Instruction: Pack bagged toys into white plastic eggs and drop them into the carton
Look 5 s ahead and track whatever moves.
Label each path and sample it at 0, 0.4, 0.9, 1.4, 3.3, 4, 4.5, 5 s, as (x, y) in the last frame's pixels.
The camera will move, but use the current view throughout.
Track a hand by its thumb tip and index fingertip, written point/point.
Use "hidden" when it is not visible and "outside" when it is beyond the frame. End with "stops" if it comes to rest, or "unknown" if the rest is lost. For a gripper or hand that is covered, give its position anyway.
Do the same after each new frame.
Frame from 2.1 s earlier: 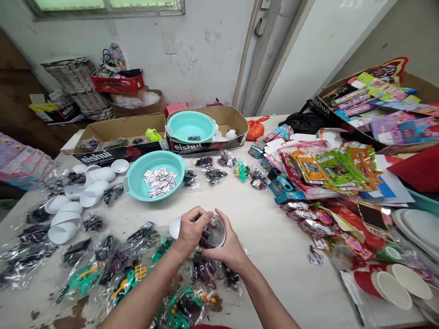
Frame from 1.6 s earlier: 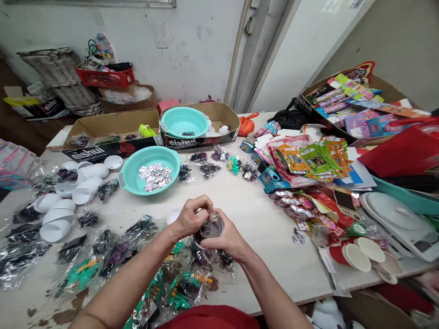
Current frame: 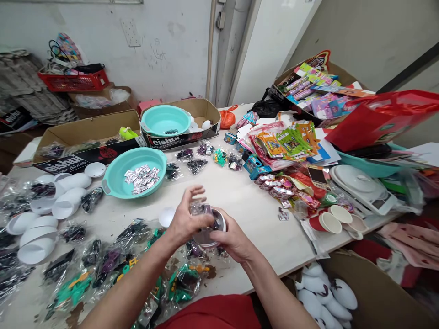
white egg bottom half: (210, 228) (216, 226) (217, 229) (210, 238) hidden hidden (193, 242) (225, 263)
bagged dark purple toy: (207, 220) (209, 223) (207, 225) (204, 231) hidden hidden (199, 233) (229, 251)
white egg top with brown claw: hidden hidden hidden hidden (87, 170) (97, 169) (175, 228) (206, 233)
white egg half shell: hidden hidden hidden hidden (80, 248) (85, 241) stops
left hand: (214, 217)/(204, 192) (210, 214)/(208, 207) (213, 235)/(211, 216) (217, 231)/(210, 231) (98, 223)/(97, 213) (105, 174)/(106, 175) (167, 215)/(173, 213) (209, 251)/(211, 221)
right hand: (210, 237)/(205, 210) (206, 246)/(208, 209) (210, 248)/(208, 209) (201, 261)/(200, 224) unknown

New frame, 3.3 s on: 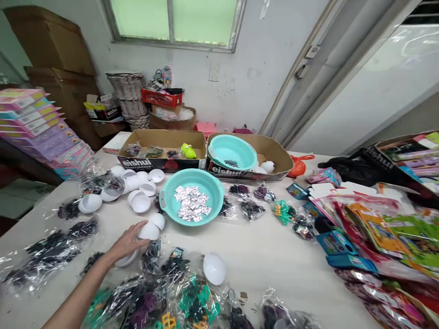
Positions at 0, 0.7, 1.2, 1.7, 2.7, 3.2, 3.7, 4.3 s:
white egg top with brown claw: (156, 175) (163, 177) (253, 320) outside outside hidden hidden hidden
white egg half shell: (126, 257) (132, 250) stops
left hand: (148, 236)/(148, 221) (167, 184)/(167, 185) (239, 285)/(237, 278) outside outside unknown

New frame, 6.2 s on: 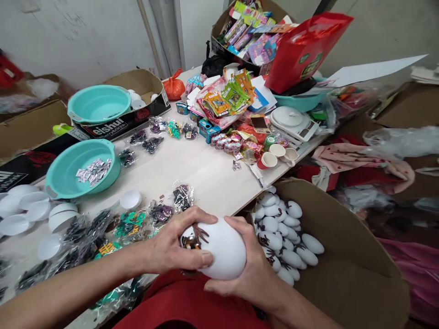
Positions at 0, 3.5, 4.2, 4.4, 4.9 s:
white egg half shell: (130, 199) (130, 199) (130, 199) (130, 199) (144, 190)
white egg half shell: (38, 211) (38, 211) (50, 210) (52, 207) (61, 197)
white egg half shell: (15, 224) (15, 224) (24, 224) (36, 223) (73, 220)
left hand: (208, 253)/(212, 221) (14, 239)/(6, 232) (46, 208)/(42, 210) unknown

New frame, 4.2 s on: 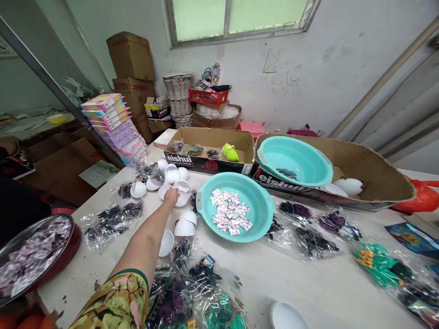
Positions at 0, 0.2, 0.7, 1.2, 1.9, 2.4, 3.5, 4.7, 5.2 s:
white egg half shell: (288, 318) (288, 318) (283, 323) outside outside stops
white egg half shell: (180, 198) (187, 205) (216, 233) outside outside outside outside stops
white egg half shell: (165, 192) (172, 204) (203, 264) outside outside stops
white egg half shell: hidden hidden (189, 226) (294, 291) (342, 301) stops
white egg half shell: (165, 242) (165, 242) (165, 242) (165, 242) (162, 240) (191, 240) (242, 284) (326, 324) (326, 324)
handful of small sachets: hidden hidden hidden hidden hidden hidden hidden (229, 206) (289, 324)

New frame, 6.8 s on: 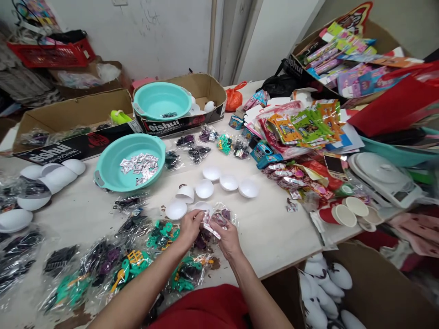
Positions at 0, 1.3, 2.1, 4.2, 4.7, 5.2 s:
handful of small sachets: (211, 224) (227, 219) (243, 188) hidden hidden hidden
teal basin with a few dark items: (163, 101) (163, 101) (163, 101) (67, 106) (87, 116) (87, 116)
bunch of white egg shells: (202, 108) (202, 108) (202, 108) (202, 108) (202, 108) (181, 106)
left hand: (203, 211)/(205, 214) (216, 200)/(212, 191) (220, 192)/(218, 188) (71, 114)/(58, 103) (102, 145)/(97, 142) (136, 198)/(142, 192)
right hand: (211, 221)/(214, 217) (225, 217)/(227, 206) (245, 181)/(245, 181) unknown

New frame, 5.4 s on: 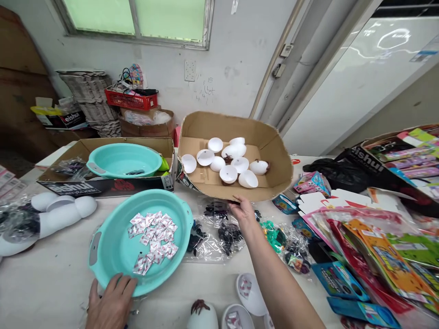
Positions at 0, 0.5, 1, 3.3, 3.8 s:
shallow black printed cardboard box: (233, 158) (247, 158) (243, 197) hidden (289, 50)
bunch of white egg shells: (226, 162) (245, 175) (243, 216) hidden hidden
left hand: (123, 294)/(136, 282) (122, 251)/(120, 220) (171, 226)/(170, 217) unknown
right hand: (233, 193)/(235, 189) (253, 228)/(259, 219) (251, 250)/(254, 245) unknown

